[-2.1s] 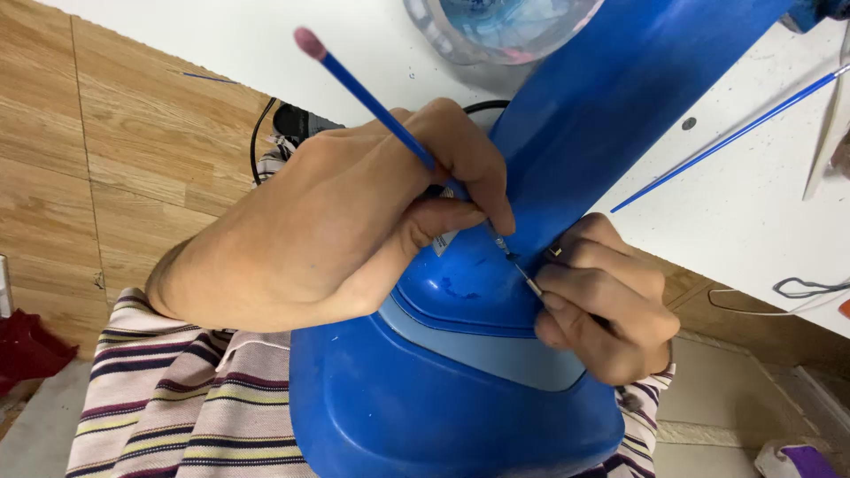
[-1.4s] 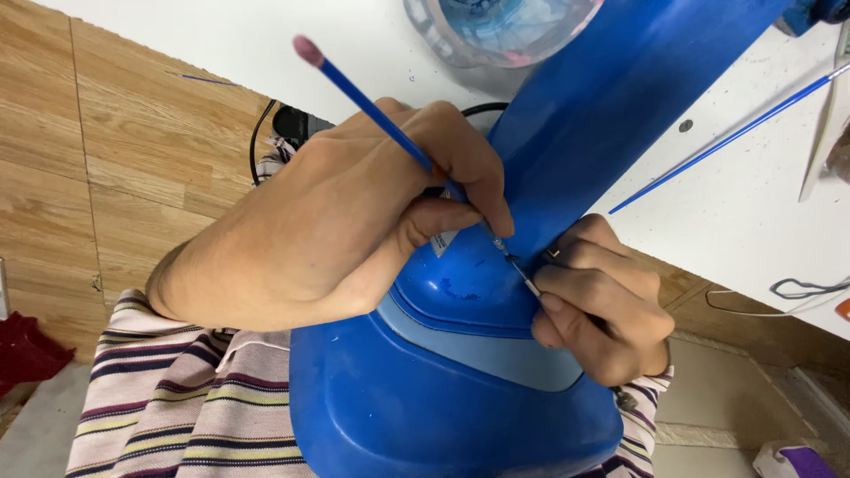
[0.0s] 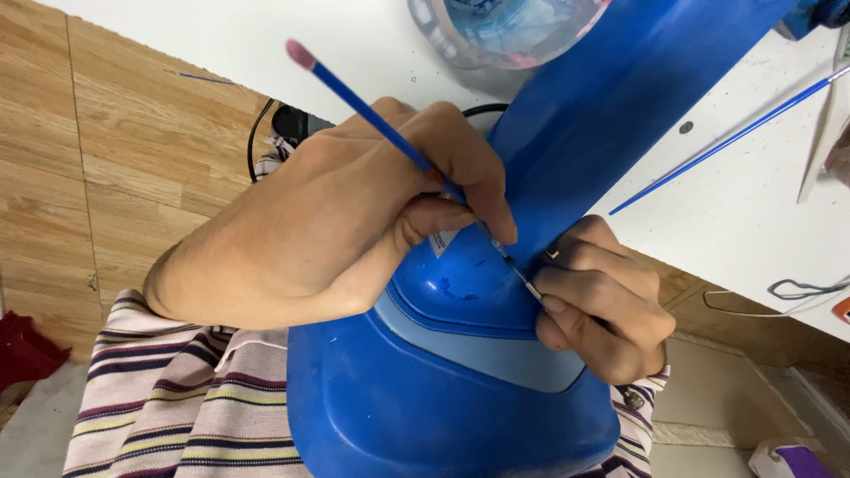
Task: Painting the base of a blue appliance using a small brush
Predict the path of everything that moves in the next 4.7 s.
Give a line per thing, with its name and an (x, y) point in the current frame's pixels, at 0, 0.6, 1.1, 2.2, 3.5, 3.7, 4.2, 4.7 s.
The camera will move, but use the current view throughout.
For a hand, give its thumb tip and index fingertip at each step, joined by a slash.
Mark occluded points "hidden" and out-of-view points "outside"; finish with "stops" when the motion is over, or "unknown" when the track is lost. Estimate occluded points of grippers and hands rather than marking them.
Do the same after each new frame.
blue paintbrush with pink end: (400, 143) (401, 140) (395, 143) (289, 149) (722, 141) (689, 221) (583, 183) (571, 186)
small metal screwdriver: (542, 300) (533, 297) (532, 298) (751, 253) hidden hidden (771, 171) (771, 171)
left hand: (467, 200)/(493, 226) (457, 207)/(489, 222) (461, 204)/(487, 225) (429, 242)/(395, 178) (537, 79)/outside outside (505, 2)/outside (506, 2)/outside
right hand: (541, 296)/(536, 290) (528, 308)/(527, 281) (525, 314)/(526, 280) (749, 217)/(732, 228) (636, 34)/(615, 44) (606, 137)/(639, 120) (582, 239)/(578, 190) (596, 243)/(582, 203)

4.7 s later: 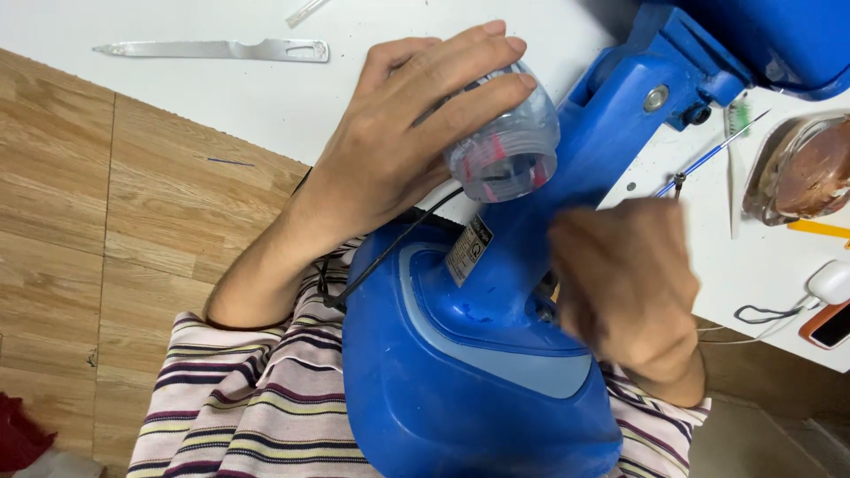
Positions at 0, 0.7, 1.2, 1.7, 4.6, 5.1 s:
blue paintbrush with pink end: (546, 221) (537, 224) (583, 250) (625, 300) (571, 384) (570, 372)
left hand: (499, 125)/(523, 90) (500, 128)/(523, 91) (497, 120)/(523, 87) (517, 141)/(511, 81) unknown
right hand: (564, 255)/(555, 233) (540, 266)/(546, 235) (603, 298)/(602, 270) (695, 389)/(677, 352) (610, 432)/(611, 431) (642, 419)/(626, 423)

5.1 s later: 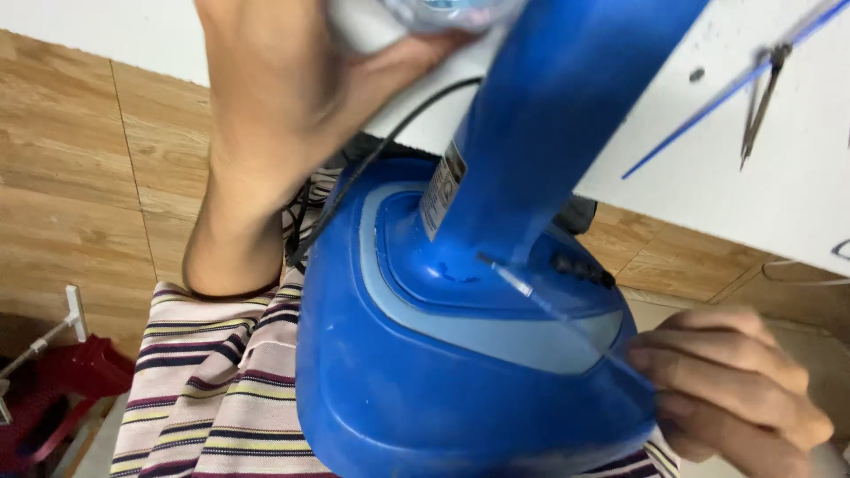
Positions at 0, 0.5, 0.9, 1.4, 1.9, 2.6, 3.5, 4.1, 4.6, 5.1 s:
blue paintbrush with pink end: (584, 339) (694, 380) (611, 310) (460, 273) (421, 258) (423, 200) (369, 123) (356, 121) (362, 114) (361, 112)
small metal screwdriver: (761, 106) (761, 106) (761, 106) (761, 106) (761, 106) (765, 150) (620, 285) (606, 284) (612, 281) (614, 280)
blue desk lamp: (467, 262) (467, 262) (491, 259) stops
right hand: (678, 408)/(656, 402) outside/(749, 451) outside outside (825, 367)/outside (786, 170)/(780, 199) (544, 285)/(576, 275) (518, 301)/(565, 277) (544, 310)/(552, 273) (548, 304)/(559, 276)

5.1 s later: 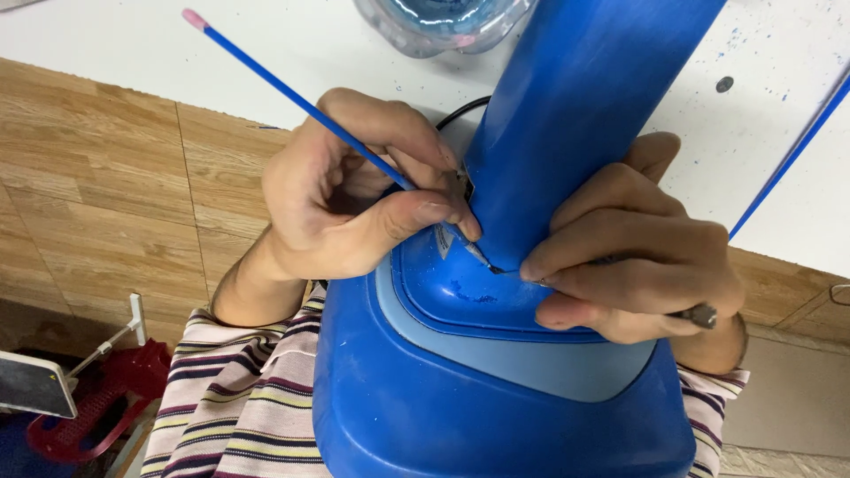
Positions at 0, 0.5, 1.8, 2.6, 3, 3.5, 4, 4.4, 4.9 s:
left hand: (445, 204)/(428, 154) (450, 201)/(433, 153) (439, 203)/(429, 147) (433, 202)/(433, 147) (436, 205)/(428, 149) (435, 200)/(427, 147) (426, 200)/(426, 145) stops
right hand: (541, 320)/(553, 292) (537, 316)/(554, 288) (537, 317)/(550, 289) (525, 322)/(545, 284) (534, 330)/(540, 289) (516, 324)/(540, 289) (527, 315)/(545, 289) (525, 315)/(544, 293) (533, 332)/(541, 293)

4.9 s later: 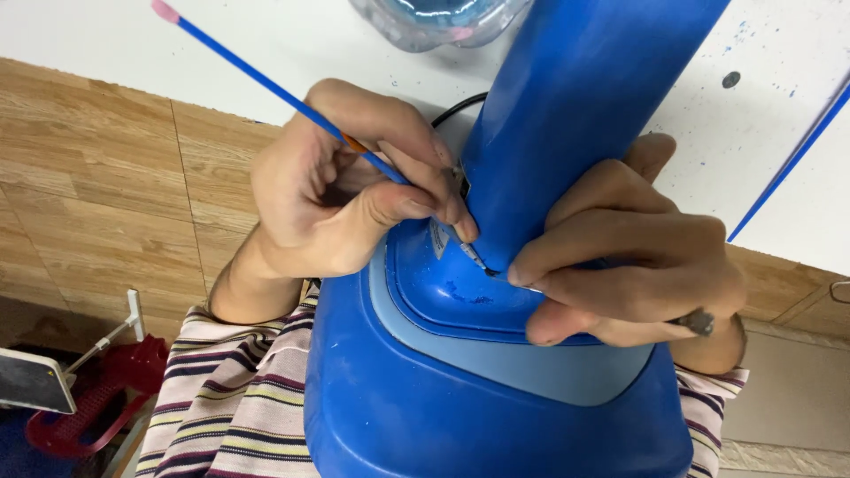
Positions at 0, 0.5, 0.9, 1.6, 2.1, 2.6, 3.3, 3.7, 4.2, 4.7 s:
left hand: (416, 203)/(419, 146) (414, 200)/(416, 145) (412, 198)/(418, 147) (412, 197)/(418, 146) (404, 202)/(414, 150) (410, 198)/(413, 145) (406, 196)/(420, 147) (412, 193)/(441, 184) (407, 199)/(436, 170) (395, 203)/(414, 156)
right hand: (532, 338)/(540, 298) (512, 334)/(541, 294) (510, 332)/(537, 290) (512, 330)/(538, 297) (532, 336)/(542, 306) (502, 331)/(541, 294) (527, 327)/(531, 297) (507, 337)/(543, 292) (524, 322)/(545, 300) (539, 328)/(532, 315)

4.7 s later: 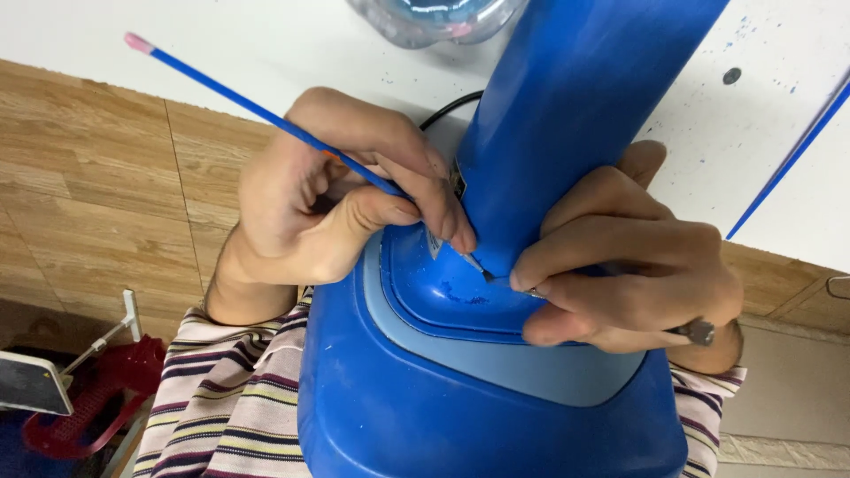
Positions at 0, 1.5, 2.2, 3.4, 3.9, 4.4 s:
left hand: (392, 207)/(412, 158) (415, 216)/(449, 212) (420, 216)/(448, 200) (442, 214)/(431, 170) (452, 215)/(431, 169) (457, 217)/(439, 161)
right hand: (539, 331)/(532, 318) (519, 328)/(549, 300) (521, 331)/(550, 299) (523, 335)/(543, 294) (517, 332)/(543, 292) (520, 331)/(550, 298)

